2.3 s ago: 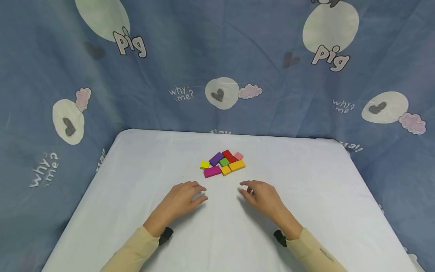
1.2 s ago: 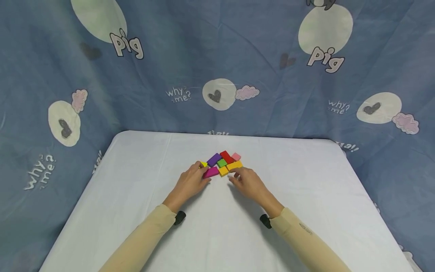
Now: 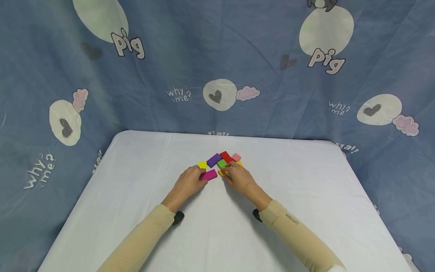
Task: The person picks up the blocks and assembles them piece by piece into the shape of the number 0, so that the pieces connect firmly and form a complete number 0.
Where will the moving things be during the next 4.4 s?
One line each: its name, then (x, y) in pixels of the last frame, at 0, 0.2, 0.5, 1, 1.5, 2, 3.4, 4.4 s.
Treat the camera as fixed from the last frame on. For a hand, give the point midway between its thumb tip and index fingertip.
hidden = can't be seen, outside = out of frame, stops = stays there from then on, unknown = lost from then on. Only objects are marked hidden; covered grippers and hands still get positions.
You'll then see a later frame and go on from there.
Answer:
magenta rectangular block: (209, 175) (208, 177) (205, 179) (208, 184) (212, 191) (215, 202) (217, 222) (217, 223)
left hand: (200, 176) (199, 177) (197, 180) (198, 185) (203, 192) (206, 204) (207, 222) (205, 223)

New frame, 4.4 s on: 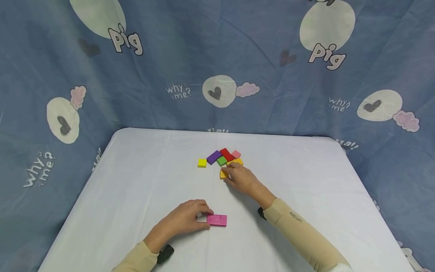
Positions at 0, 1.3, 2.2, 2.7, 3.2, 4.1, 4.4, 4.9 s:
small orange square block: (224, 174) (227, 178) (229, 186) (229, 193) (228, 201) (227, 205) (228, 206) (228, 209)
right hand: (216, 175) (218, 179) (220, 187) (220, 194) (219, 202) (220, 202) (220, 203) (221, 206)

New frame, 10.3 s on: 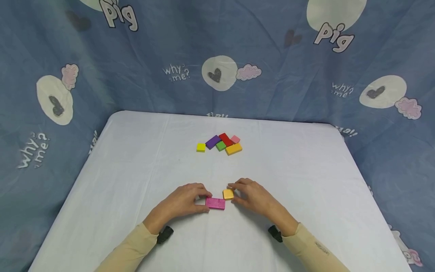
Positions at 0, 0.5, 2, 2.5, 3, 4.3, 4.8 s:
small yellow square block: (201, 147) (201, 147) (201, 148) (200, 149) (202, 154) (201, 181) (204, 188)
left hand: (203, 203) (189, 159) (197, 147) (195, 147) (196, 151) (195, 180) (197, 186)
right hand: (224, 193) (229, 204) (220, 209) stops

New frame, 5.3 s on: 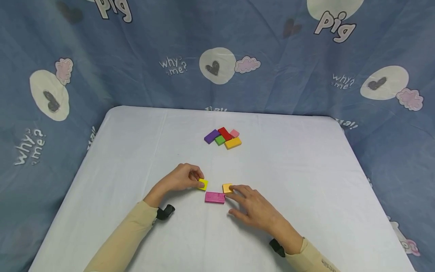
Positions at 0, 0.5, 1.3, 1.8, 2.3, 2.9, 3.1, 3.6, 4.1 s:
left hand: (197, 183) (198, 183) (199, 184) (198, 183) (198, 183) (192, 156) (196, 142) (206, 135) (205, 137)

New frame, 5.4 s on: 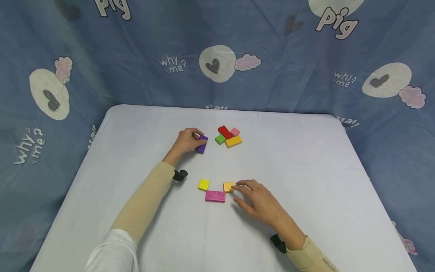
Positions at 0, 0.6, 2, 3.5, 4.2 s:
purple rectangular block: (202, 144) (203, 149) (203, 168) stops
left hand: (198, 139) (199, 141) (199, 160) (198, 163) (198, 164)

